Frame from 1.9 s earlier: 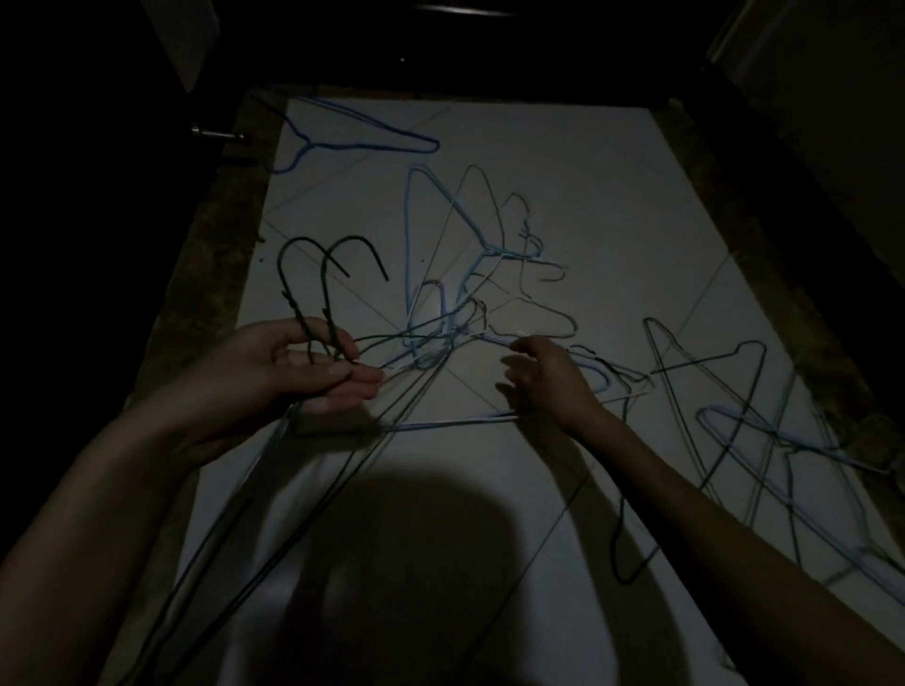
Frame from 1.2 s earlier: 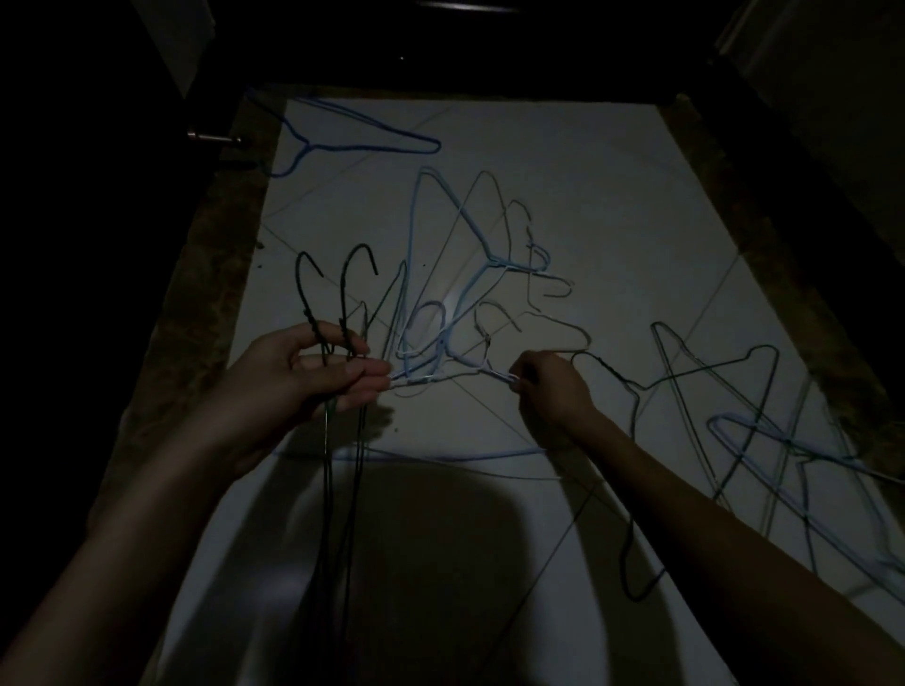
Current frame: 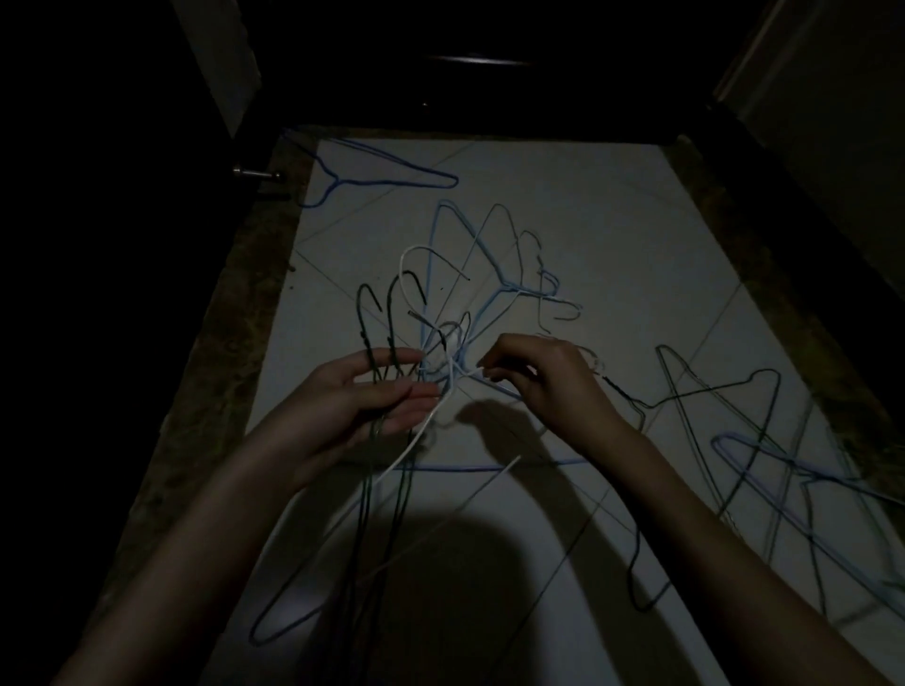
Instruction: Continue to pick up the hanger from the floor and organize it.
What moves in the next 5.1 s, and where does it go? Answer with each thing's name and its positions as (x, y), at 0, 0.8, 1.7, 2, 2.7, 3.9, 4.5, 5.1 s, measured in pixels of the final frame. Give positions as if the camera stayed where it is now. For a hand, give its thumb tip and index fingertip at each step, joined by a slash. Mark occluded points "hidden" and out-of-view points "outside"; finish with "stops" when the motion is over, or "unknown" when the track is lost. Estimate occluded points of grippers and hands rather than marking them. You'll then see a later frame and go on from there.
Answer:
bunch of wire hangers: (385, 453) (335, 428) (404, 455) (400, 454) (372, 453) (378, 428) (370, 440) (350, 441)
white wire hanger: (441, 446) (483, 424) (447, 451) (443, 444) (466, 442) (399, 426) (389, 440) (369, 440)
lavender-blue hanger: (461, 421) (461, 421) (461, 421) (461, 421) (461, 421) (462, 419) (444, 483) (435, 530)
left hand: (410, 384)/(427, 360) (356, 354)/(372, 338) (439, 408)/(456, 394) (436, 397)/(452, 370) (394, 401)/(404, 389) (402, 380)/(410, 355) (394, 383)/(400, 359) (369, 366)/(377, 346)
right hand: (494, 369)/(483, 370) (533, 362)/(524, 364) (466, 378)/(459, 379) (462, 374)/(454, 373) (458, 371)/(450, 372) (497, 403)/(501, 379) (517, 451)/(507, 446) (520, 470)/(514, 477)

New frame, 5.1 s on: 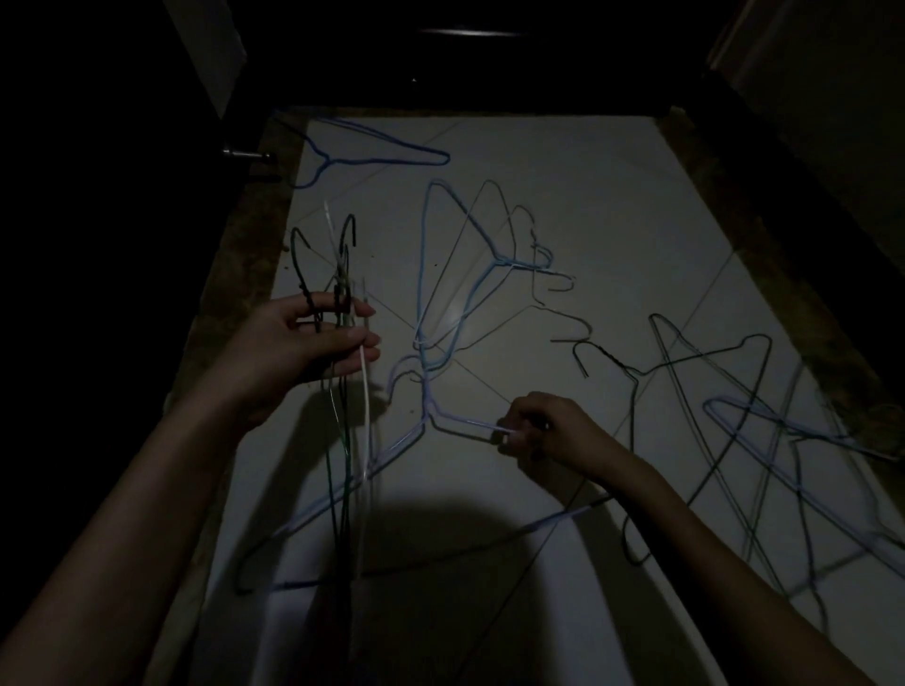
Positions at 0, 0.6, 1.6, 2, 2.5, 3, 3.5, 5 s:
bunch of wire hangers: (346, 403) (358, 405) (441, 400) (466, 405) (518, 408) (514, 414) (502, 414) (502, 422)
lavender-blue hanger: (431, 484) (468, 363) (452, 370) (480, 380) (542, 403) (537, 409) (523, 410) (525, 420)
green notched wire hanger: (730, 436) (730, 436) (730, 436) (730, 436) (728, 442) (651, 417) (580, 457) (577, 455)
gray-green notched wire hanger: (806, 506) (806, 506) (806, 506) (806, 506) (806, 506) (779, 479) (736, 479) (774, 420)
left hand: (363, 331)/(369, 311) (370, 319)/(375, 299) (430, 333)/(403, 297) (455, 334)/(449, 319) (508, 332)/(504, 315) (509, 352)/(505, 329) (486, 351)/(480, 331) (488, 359)/(484, 338)
right hand: (514, 434)/(508, 440) (523, 357)/(522, 359) (479, 384)/(462, 375) (515, 404)/(501, 403) (663, 415)/(666, 407) (615, 396)/(604, 388) (602, 429)/(600, 417) (639, 426)/(657, 405)

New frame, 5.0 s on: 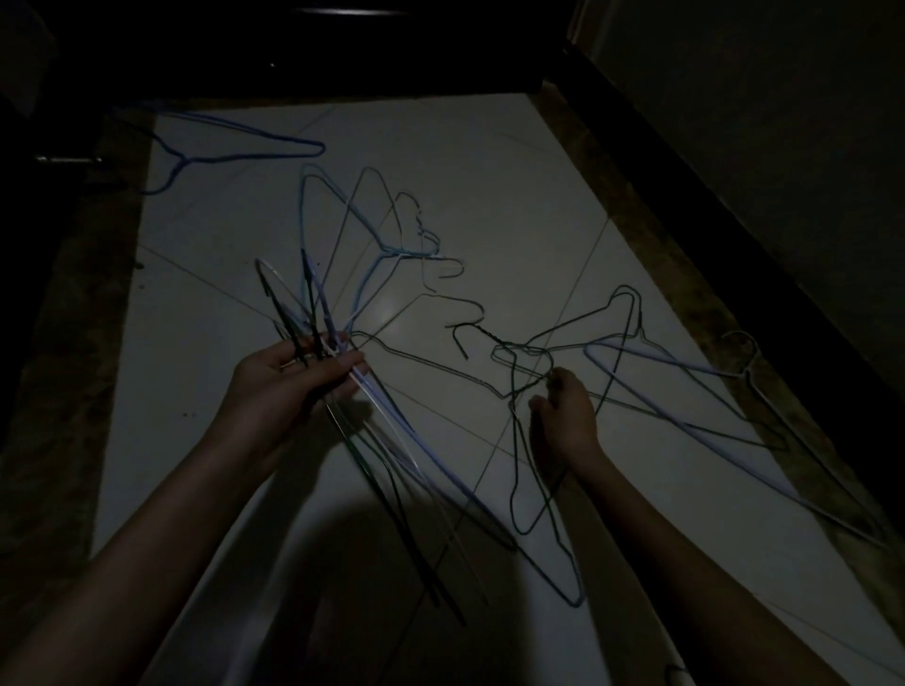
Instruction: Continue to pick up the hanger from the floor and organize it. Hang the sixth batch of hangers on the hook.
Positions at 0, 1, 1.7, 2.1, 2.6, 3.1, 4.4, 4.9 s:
bunch of wire hangers: (379, 421) (376, 424) (362, 420) (382, 430) (387, 417) (362, 383) hidden hidden
green notched wire hanger: (484, 436) (481, 438) (468, 395) (426, 417) (387, 416) hidden hidden hidden
gray-green notched wire hanger: (639, 373) (624, 353) (624, 353) (624, 353) (624, 353) (624, 353) (624, 353) hidden
left hand: (353, 359)/(350, 337) (355, 362)/(350, 341) (344, 354)/(339, 331) (366, 366)/(360, 341) (378, 369)/(373, 334) (354, 339)/(344, 296) unknown
right hand: (535, 397)/(551, 374) (505, 391)/(516, 396) (508, 368)/(521, 361) (421, 347)/(445, 345) (373, 362)/(383, 349) (367, 383)/(368, 341) unknown

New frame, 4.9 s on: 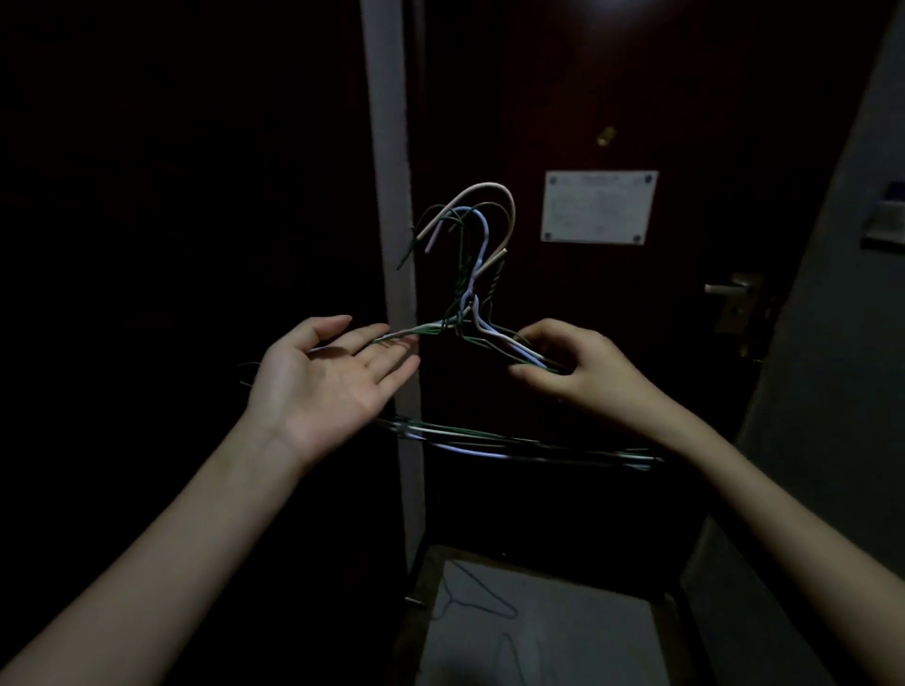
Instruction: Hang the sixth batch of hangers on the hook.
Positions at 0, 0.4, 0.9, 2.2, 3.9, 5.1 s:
bunch of wire hangers: (467, 385) (206, 426) outside hidden hidden hidden
left hand: (362, 331)/(403, 328) outside unknown
right hand: (506, 373)/(509, 351) (235, 410)/(235, 378) unknown

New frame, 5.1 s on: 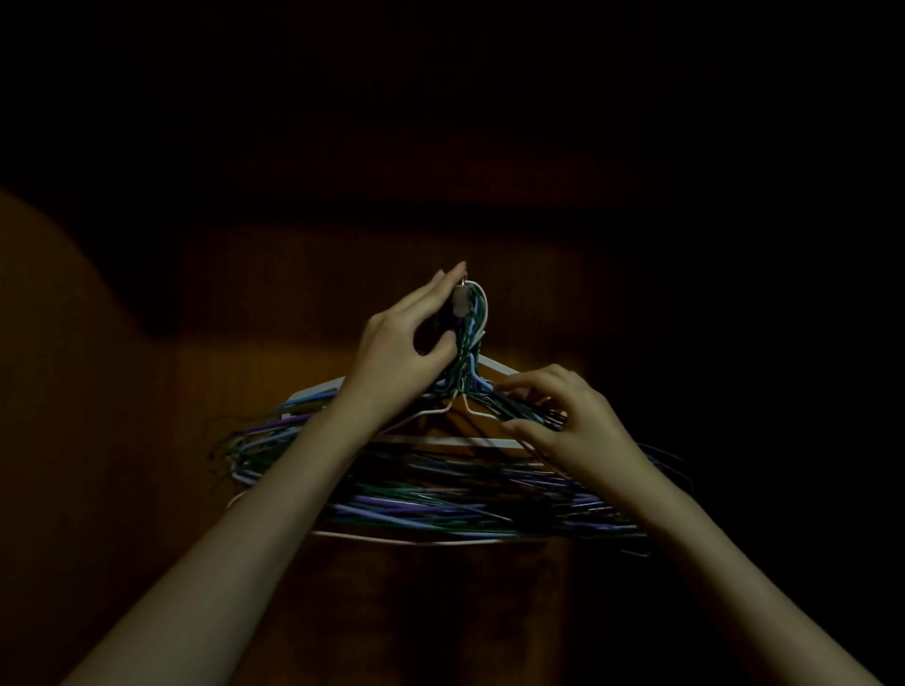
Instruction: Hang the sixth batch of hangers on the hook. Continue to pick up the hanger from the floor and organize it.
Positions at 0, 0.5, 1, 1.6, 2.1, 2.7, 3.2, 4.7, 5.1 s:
left hand: (451, 331)/(457, 254) (444, 365)/(441, 298) (515, 459)/(516, 391) outside unknown
right hand: (499, 419)/(489, 381) (509, 422)/(499, 383) (591, 507)/(597, 432) outside unknown

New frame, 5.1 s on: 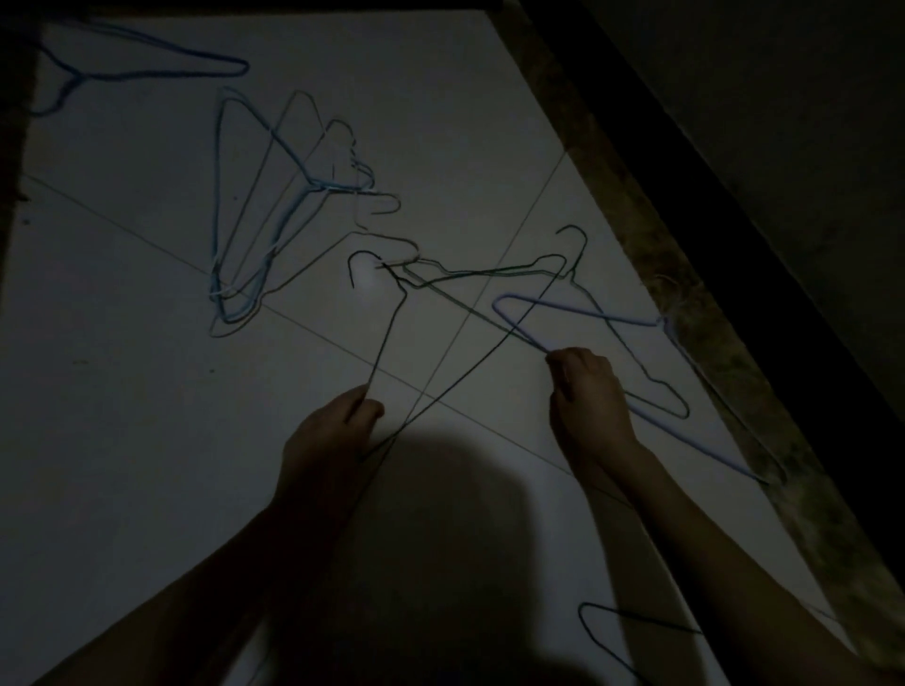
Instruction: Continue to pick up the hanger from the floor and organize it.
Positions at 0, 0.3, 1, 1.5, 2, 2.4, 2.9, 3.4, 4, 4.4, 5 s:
dark thin wire hanger: (445, 325) (430, 328) (420, 343) (420, 343) (420, 343) (420, 343) (420, 343) (420, 343) (420, 343) (427, 386) (426, 415)
gray-green notched wire hanger: (556, 315) (479, 349) (401, 418) (396, 432) (396, 432) (396, 432) (425, 461) (419, 479) (314, 451) (331, 469) (326, 473)
lavender-blue hanger: (643, 368) (576, 404) (507, 454) (451, 448) (447, 455) (455, 454) (447, 449) (433, 455) (325, 432) (338, 454) (334, 460)
left hand: (374, 461)/(372, 427) (328, 425)/(347, 390) (325, 433)/(337, 414) (274, 433)/(289, 408) (332, 422)/(345, 400) (304, 409)/(312, 379) (420, 395)/(420, 391) (414, 407)/(417, 411) (295, 382)/(305, 375) (320, 399)/(332, 399) (319, 402)/(328, 401)
right hand: (568, 390)/(552, 361) (489, 421)/(471, 391) (549, 411)/(540, 403) (484, 407)/(480, 394) (480, 407)/(473, 396) (487, 404)/(480, 397) (482, 398)/(470, 379) (445, 395)/(433, 382) (476, 400)/(451, 389) (477, 363)/(469, 327) (486, 347)/(475, 342)

